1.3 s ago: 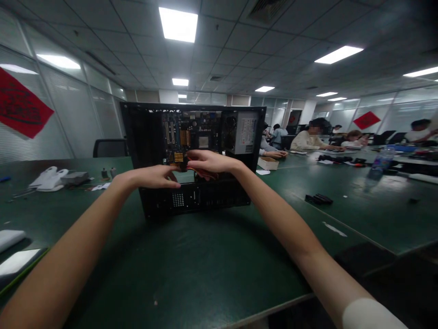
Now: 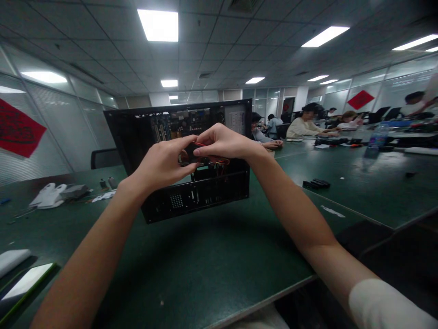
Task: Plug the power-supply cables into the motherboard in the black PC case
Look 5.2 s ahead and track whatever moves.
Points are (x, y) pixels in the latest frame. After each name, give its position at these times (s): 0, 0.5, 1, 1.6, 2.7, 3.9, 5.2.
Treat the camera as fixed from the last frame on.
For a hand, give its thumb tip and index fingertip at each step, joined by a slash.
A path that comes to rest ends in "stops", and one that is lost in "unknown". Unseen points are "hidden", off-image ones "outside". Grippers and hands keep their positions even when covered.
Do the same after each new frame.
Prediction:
multicolored power-supply cable bundle with connector: (202, 155) (197, 155) (196, 156) (193, 155) (202, 164) (201, 170) (200, 169)
left hand: (198, 165)/(200, 141) (195, 165)/(194, 139) (194, 163)/(192, 142) (187, 157)/(187, 136) (191, 157)/(195, 150) (193, 169)/(196, 168) (192, 168)/(194, 167)
right hand: (192, 157)/(200, 159) (188, 152)/(191, 155) (184, 153)/(189, 157) (184, 154)/(182, 155) (196, 156)/(194, 156) (208, 171)/(210, 170) (208, 172)/(210, 171)

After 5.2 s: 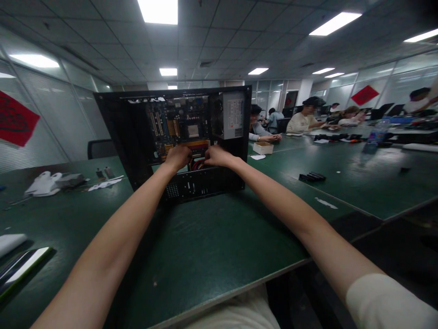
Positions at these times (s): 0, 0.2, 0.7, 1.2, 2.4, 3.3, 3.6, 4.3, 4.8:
right hand: (205, 163)/(207, 162) (204, 162)/(207, 161) (200, 160)/(201, 158) (196, 157)/(194, 157) (197, 156)/(192, 153) (204, 158)/(200, 157) (203, 157)/(198, 157) (204, 156)/(198, 154) (203, 155)/(203, 155)

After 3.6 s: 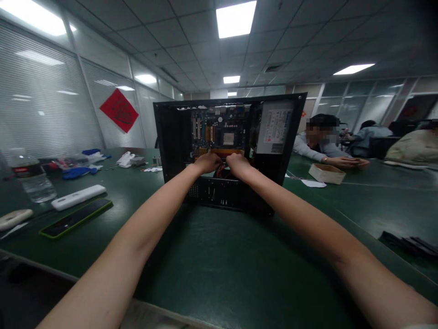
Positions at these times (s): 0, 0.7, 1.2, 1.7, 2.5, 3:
multicolored power-supply cable bundle with connector: (220, 167) (221, 167) (229, 166) (233, 167) (230, 169) (227, 171)
left hand: (220, 164)/(222, 164) (220, 163)/(223, 164) (221, 161)/(220, 161) (222, 162)/(221, 159) (223, 162)/(226, 162) (214, 159)/(212, 168)
right hand: (233, 164)/(228, 163) (234, 164)/(229, 161) (234, 162)/(235, 163) (232, 161)/(234, 163) (249, 183)/(256, 183) (246, 183)/(260, 186)

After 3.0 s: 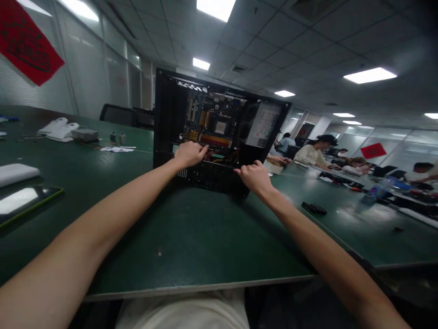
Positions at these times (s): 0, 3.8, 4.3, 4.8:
black PC case: (214, 134) (143, 130) (189, 135) (203, 137)
right hand: (235, 171)/(244, 174) (101, 192)/(95, 181) (174, 190)/(187, 185) (236, 170)/(232, 167)

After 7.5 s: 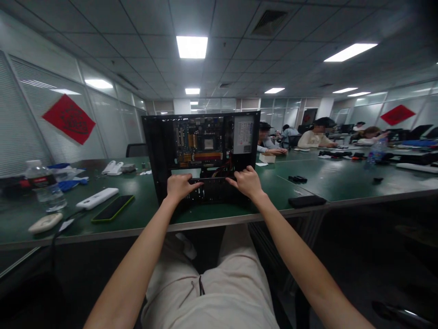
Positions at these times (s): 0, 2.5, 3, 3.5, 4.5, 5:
black PC case: (203, 162) (198, 151) stops
multicolored power-supply cable bundle with connector: (216, 172) (216, 172) (218, 165) (204, 165) (222, 160) (220, 159)
right hand: (227, 177)/(237, 178) (229, 193)/(226, 198) (196, 170)/(198, 169) (206, 157)/(201, 159) (221, 145)/(216, 144) (220, 143)/(216, 141)

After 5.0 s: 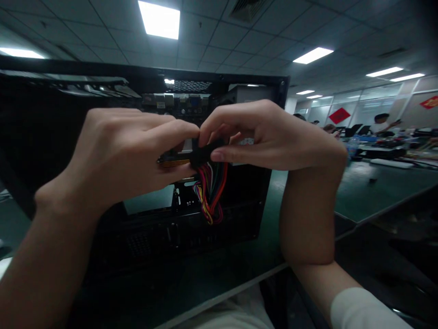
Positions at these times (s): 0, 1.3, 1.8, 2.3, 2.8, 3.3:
multicolored power-supply cable bundle with connector: (207, 178) (185, 191) (183, 178) (178, 176) (177, 168) (184, 181)
left hand: (194, 157)/(197, 140) (177, 176)/(177, 187) (178, 171)/(179, 171) unknown
right hand: (209, 156)/(199, 149) (190, 180)/(189, 177) (188, 173)/(189, 168) (185, 167)/(183, 167) (186, 159)/(180, 157) (197, 173)/(193, 173)

